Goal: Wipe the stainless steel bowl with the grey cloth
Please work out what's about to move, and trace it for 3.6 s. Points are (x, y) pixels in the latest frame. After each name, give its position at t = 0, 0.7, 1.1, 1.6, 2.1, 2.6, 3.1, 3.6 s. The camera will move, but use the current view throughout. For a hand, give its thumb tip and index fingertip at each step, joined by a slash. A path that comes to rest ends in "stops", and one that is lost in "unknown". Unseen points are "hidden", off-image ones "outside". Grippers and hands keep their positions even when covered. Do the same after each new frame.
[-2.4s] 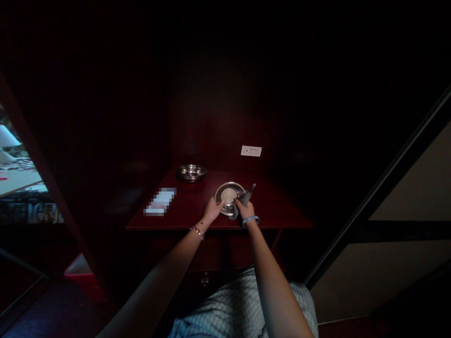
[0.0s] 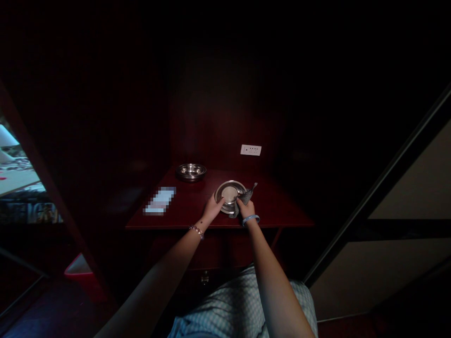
left hand: (224, 198)/(223, 191) (227, 203)/(229, 198) (225, 202)/(223, 187) (223, 202)/(225, 192) stops

